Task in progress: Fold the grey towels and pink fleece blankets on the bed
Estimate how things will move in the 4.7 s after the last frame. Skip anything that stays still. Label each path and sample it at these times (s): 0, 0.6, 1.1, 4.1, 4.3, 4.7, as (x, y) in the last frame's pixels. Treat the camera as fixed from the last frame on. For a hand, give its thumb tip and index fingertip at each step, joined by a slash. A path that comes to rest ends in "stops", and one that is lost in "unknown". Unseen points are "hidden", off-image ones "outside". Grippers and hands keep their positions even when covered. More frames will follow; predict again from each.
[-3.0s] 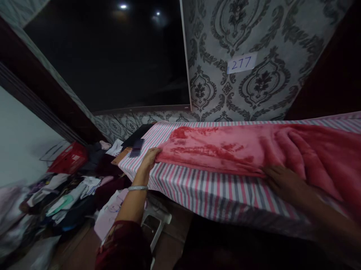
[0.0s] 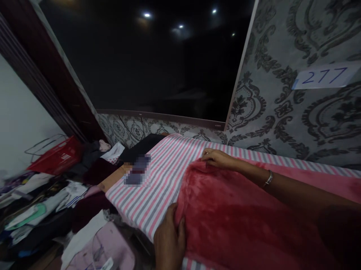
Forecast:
pink fleece blanket: (293, 225) (273, 222) (260, 223) outside outside outside
left hand: (179, 217)/(177, 205) (178, 217)/(178, 205) (179, 215)/(175, 203) (152, 181)/(147, 176) (153, 180)/(147, 177) (166, 178)/(159, 171)
right hand: (208, 162)/(202, 164) (205, 150)/(202, 153) (199, 152)/(199, 148) unknown

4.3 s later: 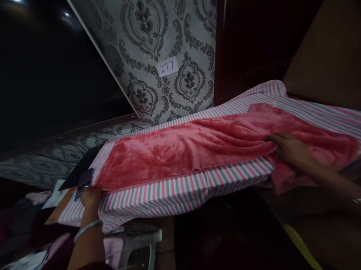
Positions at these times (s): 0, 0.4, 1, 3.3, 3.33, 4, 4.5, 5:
pink fleece blanket: (210, 144) (209, 144) (201, 139) (186, 139) (187, 139) (186, 139) (201, 136) (189, 139)
left hand: (98, 187)/(95, 189) (105, 178)/(100, 177) (205, 151)/(205, 141) (251, 143)/(255, 137) (254, 143)/(259, 138) (263, 131)/(263, 133) (310, 113)/(298, 119) (245, 151)/(245, 150)
right hand: (272, 146)/(262, 139) (272, 138)/(262, 134) (275, 142)/(267, 130) (231, 160)/(219, 157) (236, 160)/(225, 157) (299, 138)/(289, 137) (317, 111)/(307, 113) (321, 98)/(310, 98)

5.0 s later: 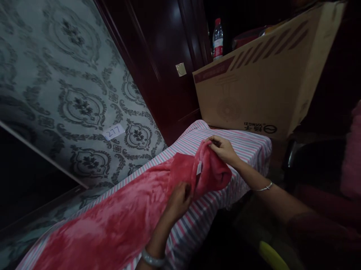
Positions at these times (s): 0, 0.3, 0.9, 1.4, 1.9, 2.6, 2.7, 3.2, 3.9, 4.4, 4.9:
pink fleece blanket: (135, 206) (136, 209) (134, 212) (162, 187) (193, 163) (202, 165) (203, 164) (205, 160) (202, 162) (204, 160) (201, 164)
left hand: (191, 193)/(192, 191) (192, 206)/(190, 192) (167, 204)/(168, 196) (153, 140)/(152, 133) (195, 104)/(194, 98) (202, 129)/(203, 127) (206, 127)/(208, 126) (219, 128)/(221, 129) (204, 128)/(203, 131) (202, 126)/(202, 128) (203, 128)/(199, 130)
right hand: (208, 144)/(205, 144) (209, 154)/(204, 154) (224, 151)/(217, 149) (236, 136)/(232, 129) (253, 123)/(254, 121) (242, 133)/(243, 133) stops

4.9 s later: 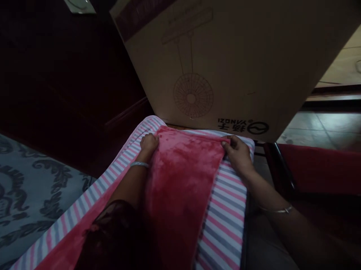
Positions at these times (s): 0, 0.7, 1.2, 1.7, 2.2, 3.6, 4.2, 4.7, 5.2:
pink fleece blanket: (161, 218) (152, 222) outside outside outside outside outside (114, 260) (114, 258)
left hand: (157, 136)/(152, 137) (147, 140)/(147, 143) (127, 171)/(124, 173) (120, 172)/(120, 172) (71, 237)/(73, 239) (185, 252)/(184, 216) (189, 256)/(190, 217) (193, 260)/(192, 219) (195, 244)/(194, 218)
right hand: (222, 142)/(221, 139) (222, 140)/(222, 140) (223, 143)/(223, 140) (226, 142)/(226, 139) (228, 146)/(229, 142) (224, 142)/(222, 138) (195, 140)/(204, 140) (180, 135)/(183, 134) unknown

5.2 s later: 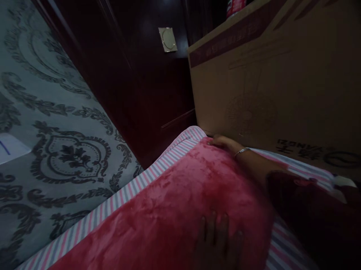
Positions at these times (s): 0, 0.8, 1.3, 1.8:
pink fleece blanket: (158, 236) (164, 252) (158, 244) (161, 248)
left hand: (237, 263)/(240, 232) (160, 196)/(158, 184) (150, 183)/(147, 189) (151, 181)/(149, 186)

